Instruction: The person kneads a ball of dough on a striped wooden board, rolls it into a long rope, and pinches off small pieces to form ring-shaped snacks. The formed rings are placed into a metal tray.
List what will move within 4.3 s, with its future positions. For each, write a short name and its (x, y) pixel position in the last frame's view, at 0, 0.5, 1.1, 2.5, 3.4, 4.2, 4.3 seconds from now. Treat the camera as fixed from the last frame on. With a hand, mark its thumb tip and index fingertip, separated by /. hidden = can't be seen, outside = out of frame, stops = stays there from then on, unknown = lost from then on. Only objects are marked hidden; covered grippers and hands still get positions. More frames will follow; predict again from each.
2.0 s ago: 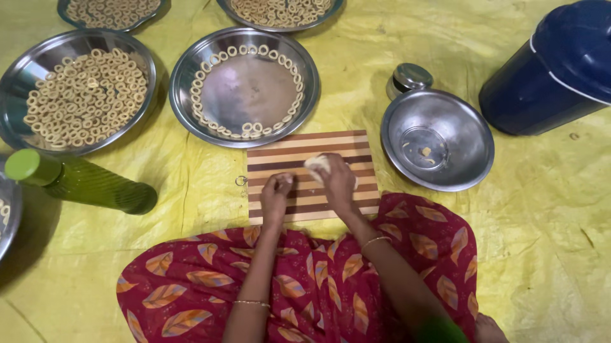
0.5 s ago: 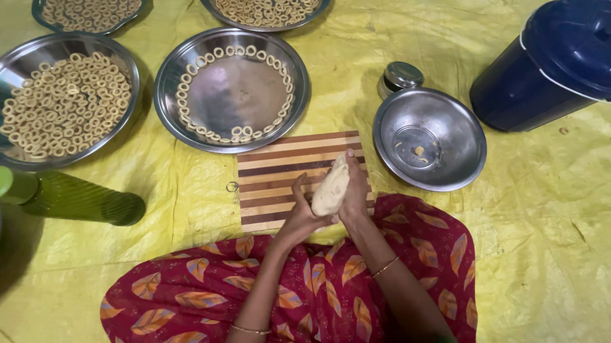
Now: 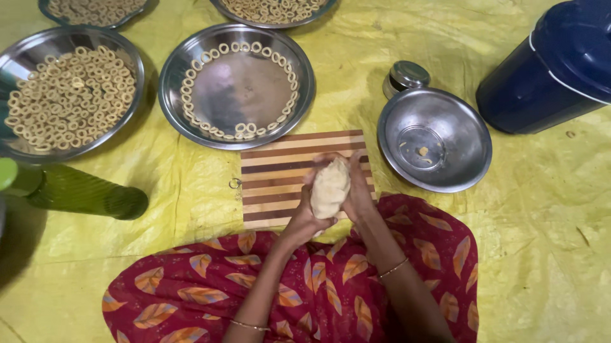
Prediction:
pale dough lump: (329, 189) (315, 181) (340, 193) (328, 193) (329, 199) (324, 200) (330, 207)
left hand: (340, 222)/(317, 175) (337, 213)/(304, 166) (346, 228)/(309, 173) (340, 202)/(320, 174) (324, 192)/(332, 192) (325, 201)/(329, 195) (338, 208)/(344, 208)
right hand: (360, 152)/(324, 160) (359, 152)/(325, 150) (361, 148)/(346, 168) (347, 152)/(319, 155) (356, 147)/(332, 155) (359, 142)/(326, 149) (362, 144)/(339, 164)

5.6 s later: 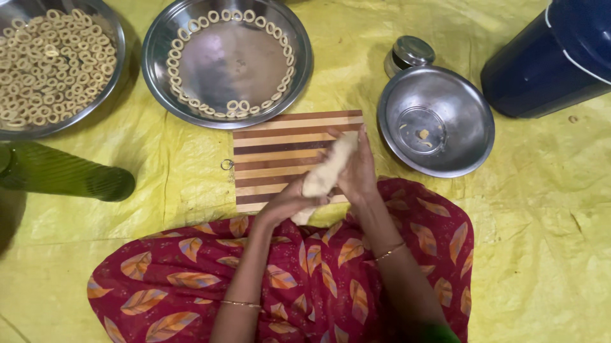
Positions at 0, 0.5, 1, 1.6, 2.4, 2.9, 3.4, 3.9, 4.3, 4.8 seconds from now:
pale dough lump: (326, 174) (323, 182) (316, 165) (333, 173) (340, 164) (348, 161) (325, 142) (347, 157) (346, 157) (338, 142)
left hand: (328, 201)/(327, 177) (321, 184)/(331, 192) (318, 181)/(320, 172) (315, 176)/(313, 159) (336, 195)/(306, 156) (345, 206)/(326, 169) (328, 190)/(294, 148) (339, 201)/(306, 155) (326, 192)/(310, 161) (334, 190)/(301, 151)
right hand: (364, 128)/(331, 134) (326, 143)/(312, 149) (358, 131)/(314, 131) (354, 131)/(333, 137) (355, 132)/(342, 140) (379, 137)/(343, 145) (377, 129)/(332, 128) (382, 139)/(358, 134) (367, 134)/(343, 136) (372, 135)/(346, 133)

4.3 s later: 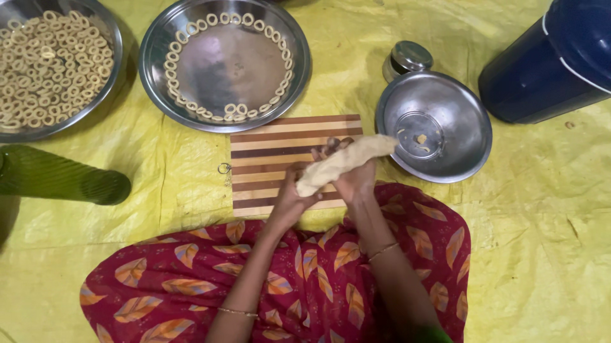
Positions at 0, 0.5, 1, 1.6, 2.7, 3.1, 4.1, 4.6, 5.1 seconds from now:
pale dough lump: (344, 161) (337, 147) (358, 164) (290, 163) (283, 158) (282, 155) (282, 160) (283, 162) (284, 165)
left hand: (324, 197)/(307, 165) (331, 194)/(298, 155) (332, 200)/(306, 157) (249, 166)/(242, 148) (296, 182)/(318, 158) (298, 180)/(317, 157) (294, 184)/(314, 160) (295, 182)/(324, 161) (296, 188)/(326, 167)
right hand: (365, 138)/(340, 141) (370, 139)/(344, 137) (382, 140)/(358, 157) (326, 150)/(321, 146) (332, 163)/(332, 159) (372, 137)/(364, 135) (358, 161)/(351, 152) (332, 172)/(333, 163) (333, 176)/(330, 167)

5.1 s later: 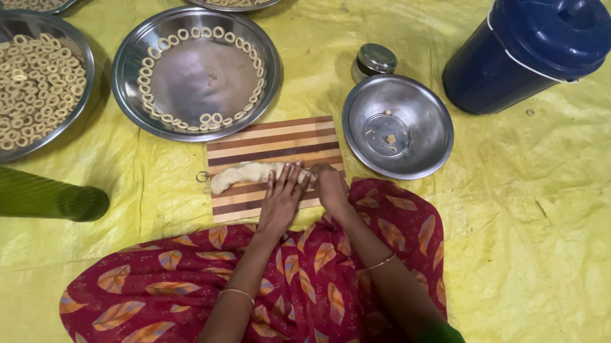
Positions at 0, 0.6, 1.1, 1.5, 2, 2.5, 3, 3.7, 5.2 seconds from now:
steel mixing bowl: (397, 127) (397, 127) (397, 127) (397, 127) (397, 127) (392, 137) (420, 162) (428, 146) (428, 146)
small steel container: (372, 69) (372, 69) (372, 69) (372, 69) (372, 69) (372, 69) (372, 69) (366, 92) (368, 100)
small round steel lid: (377, 57) (377, 57) (377, 57) (377, 57) (377, 57) (377, 57) (377, 57) (370, 82) (351, 93)
left hand: (279, 196)/(308, 173) (281, 191)/(309, 167) (293, 167)/(292, 152) (284, 169)/(287, 155) (283, 175)/(284, 168) (270, 199)/(270, 189) (315, 148)/(297, 133) (373, 117)/(358, 76) (352, 121)/(328, 92)
right hand: (316, 181)/(312, 173) (324, 173)/(322, 168) (306, 181)/(304, 176) (303, 175)/(298, 168) (311, 176)/(307, 171) (321, 144)/(337, 117) (352, 142)/(380, 127) (373, 144)/(393, 132) (375, 108)/(368, 111)

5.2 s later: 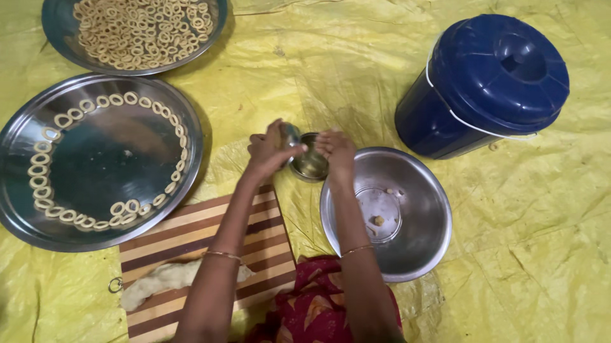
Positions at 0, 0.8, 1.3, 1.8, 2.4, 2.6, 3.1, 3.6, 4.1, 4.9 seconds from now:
pale dough lump: (180, 275) (180, 275) (180, 275) (180, 275) (180, 275) (204, 223) (217, 208) (214, 215) (211, 223) (207, 228)
small round steel lid: (289, 141) (307, 143) stops
left hand: (309, 153)/(281, 120) (283, 110)/(287, 100) (132, 169)/(200, 129) (187, 232)/(217, 186) (162, 207)/(169, 172) (216, 180)/(208, 162) (267, 180)/(247, 152) (263, 181)/(242, 160) (274, 222)/(251, 192) (266, 210)/(246, 190)
right hand: (334, 133)/(326, 137) (314, 132)/(297, 134) (212, 237)/(176, 200) (187, 194)/(184, 147) (191, 269)/(185, 220) (246, 213)/(248, 182) (255, 183)/(264, 159) (250, 179)/(259, 154) (266, 221)/(258, 191) (262, 213)/(257, 188)

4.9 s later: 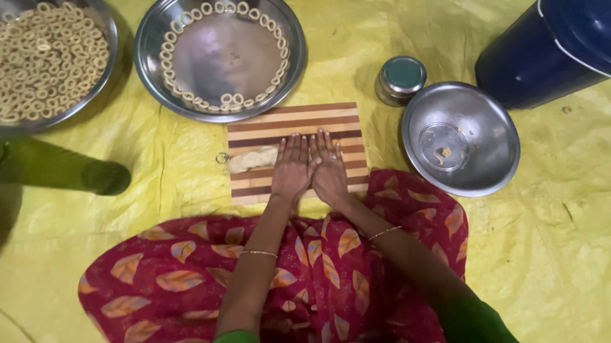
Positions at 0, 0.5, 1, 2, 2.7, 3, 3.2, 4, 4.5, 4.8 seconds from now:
pale dough lump: (276, 156) (275, 151) (282, 148) (293, 171) (282, 149) (292, 148) (294, 146) (298, 168) (291, 163) (286, 153)
left hand: (322, 157)/(305, 137) (322, 119)/(316, 93) (322, 110)/(311, 84) (335, 186)/(315, 163) (325, 127)/(312, 97) (326, 104)/(319, 71) (329, 108)/(322, 75) (343, 190)/(330, 157) (337, 166)/(324, 136) (327, 135)/(314, 107)
right hand: (316, 160)/(315, 137) (312, 122)/(322, 98) (316, 111)/(328, 88) (331, 191)/(331, 164) (313, 124)/(328, 98) (319, 99)/(339, 71) (324, 103)/(341, 74) (341, 186)/(341, 155) (331, 169)/(332, 135) (322, 137)/(326, 111)

